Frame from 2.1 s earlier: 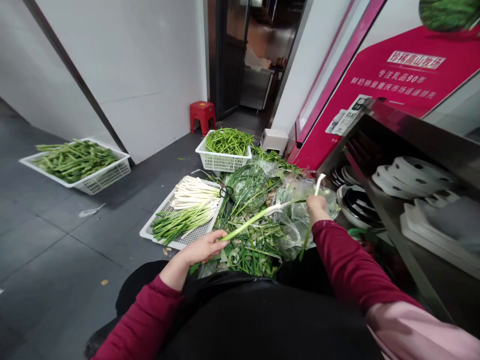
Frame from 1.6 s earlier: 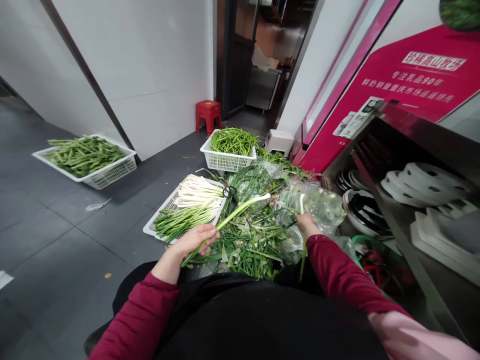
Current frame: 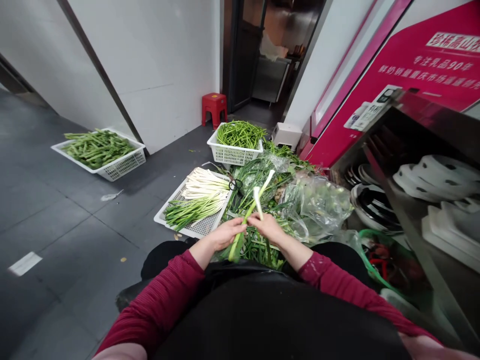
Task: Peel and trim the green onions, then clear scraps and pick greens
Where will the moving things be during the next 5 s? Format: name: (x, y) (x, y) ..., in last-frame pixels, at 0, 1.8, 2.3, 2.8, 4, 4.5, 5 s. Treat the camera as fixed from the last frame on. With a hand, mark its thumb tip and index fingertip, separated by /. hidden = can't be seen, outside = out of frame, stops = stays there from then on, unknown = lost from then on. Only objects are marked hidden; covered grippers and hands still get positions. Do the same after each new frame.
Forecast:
long green onion with white end: (248, 213) (253, 214) (249, 214) (231, 207) (241, 206) (251, 199) (263, 208)
peeled green onion: (262, 219) (322, 203) (314, 199) (306, 195) (345, 199) (288, 193) (259, 208)
left hand: (249, 227)/(249, 224) (235, 227)/(232, 227) (221, 229)/(218, 228) (215, 222)/(213, 221) (219, 222)/(218, 220) (234, 223)/(231, 219) (248, 230)/(247, 226)
right hand: (251, 216)/(252, 217) (323, 190)/(324, 191) unknown

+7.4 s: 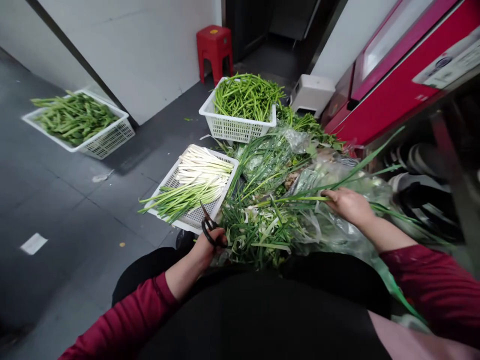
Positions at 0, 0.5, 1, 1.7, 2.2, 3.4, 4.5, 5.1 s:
black-handled scissors: (209, 225) (205, 225) (204, 216) (204, 220) (201, 217) (204, 219) (237, 252) (246, 260)
bunch of leafy green onions: (261, 177) (261, 177) (261, 177) (262, 179) (251, 175) (259, 156) (309, 290) (308, 278)
left hand: (227, 230)/(223, 237) (223, 231)/(221, 238) (219, 215)/(217, 226) (217, 218)/(216, 230) (214, 216)/(213, 227) (217, 220)/(216, 229) (263, 254)/(271, 240) (277, 276)/(278, 260)
right hand: (325, 201)/(323, 199) (274, 198)/(272, 201) (259, 202)/(256, 203) (251, 194)/(247, 193) (239, 191)/(240, 193) (245, 168)/(245, 169) unknown

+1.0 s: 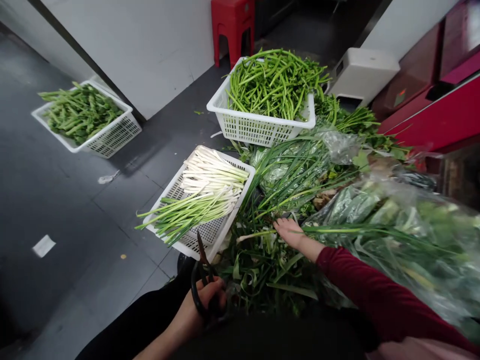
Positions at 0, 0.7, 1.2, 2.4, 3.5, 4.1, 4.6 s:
black-handled scissors: (204, 272) (204, 271) (201, 264) (204, 272) outside outside outside
bunch of leafy green onions: (289, 186) (285, 198) (271, 189) (283, 167) outside outside outside
left hand: (225, 277)/(221, 292) (222, 275)/(220, 293) (219, 270)/(216, 284) (222, 281)/(220, 294) outside outside outside
right hand: (280, 229)/(276, 227) (270, 217)/(264, 214) (254, 209)/(255, 211) (263, 182)/(264, 182) unknown

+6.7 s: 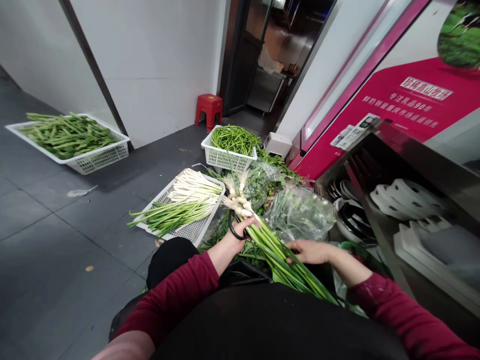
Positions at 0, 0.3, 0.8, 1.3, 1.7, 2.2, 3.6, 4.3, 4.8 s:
black-handled scissors: (235, 227) (235, 225) (237, 226) (238, 230) (237, 231) (238, 230) (251, 237) (234, 209) (236, 222)
bunch of leafy green onions: (274, 248) (273, 247) (267, 240) (274, 240) (265, 236) (268, 236) (271, 243) (298, 247) (303, 250)
left hand: (255, 218)/(256, 220) (255, 218)/(256, 219) (257, 222)/(256, 220) (262, 227)/(261, 225) (261, 229)/(259, 223) (260, 230)/(262, 221) (271, 251)/(266, 245) (249, 211)/(250, 222) (245, 232)/(245, 230)
right hand: (291, 259)/(283, 257) (269, 242)/(264, 229) (282, 235)/(278, 225) (270, 213)/(274, 217) (254, 223)/(255, 220) (262, 239)/(257, 234) (257, 243)/(254, 235) (298, 259)/(294, 256) (296, 254)/(299, 257)

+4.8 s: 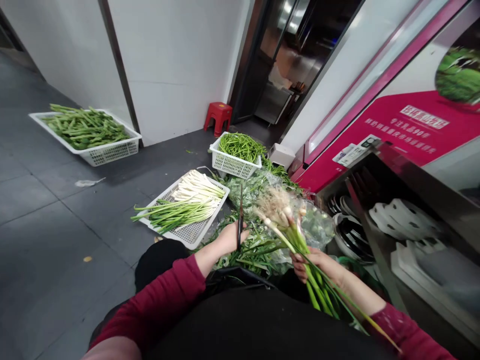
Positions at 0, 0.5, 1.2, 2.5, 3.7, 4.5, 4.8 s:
black-handled scissors: (240, 223) (247, 259) (248, 257) (252, 259) hidden (251, 260) (248, 260)
bunch of leafy green onions: (303, 254) (312, 264) (304, 261) (307, 271) (311, 276) (297, 268) (301, 267)
left hand: (248, 233)/(248, 232) (246, 273)/(250, 267) (245, 272)/(252, 263) (247, 271)/(251, 267) unknown
right hand: (296, 257)/(299, 261) (307, 269)/(304, 272) (301, 266)/(303, 269) (303, 275)/(306, 280) (303, 278)/(308, 281) (291, 275)/(289, 271) (301, 274)/(299, 270)

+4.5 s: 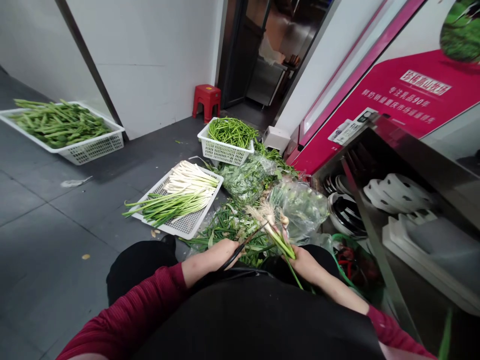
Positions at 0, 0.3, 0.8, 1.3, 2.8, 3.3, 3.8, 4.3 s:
black-handled scissors: (241, 247) (238, 248) (237, 249) (239, 242) (239, 250) (235, 244) (247, 237) (243, 246)
bunch of leafy green onions: (289, 251) (293, 250) (287, 258) (288, 259) (289, 254) (288, 243) (273, 250) (269, 250)
left hand: (241, 256)/(236, 261) (242, 256)/(236, 261) (233, 256)/(236, 250) (228, 252)/(234, 243) (246, 259)/(239, 267) (239, 255)/(238, 258) (244, 250)/(245, 243) (245, 258)/(250, 254)
right hand: (283, 258)/(280, 255) (293, 256)/(291, 252) (293, 260)/(288, 255) (293, 262)/(287, 251) (294, 259)/(288, 246) (296, 252)/(290, 243) (279, 258)/(272, 246) (275, 260)/(268, 251)

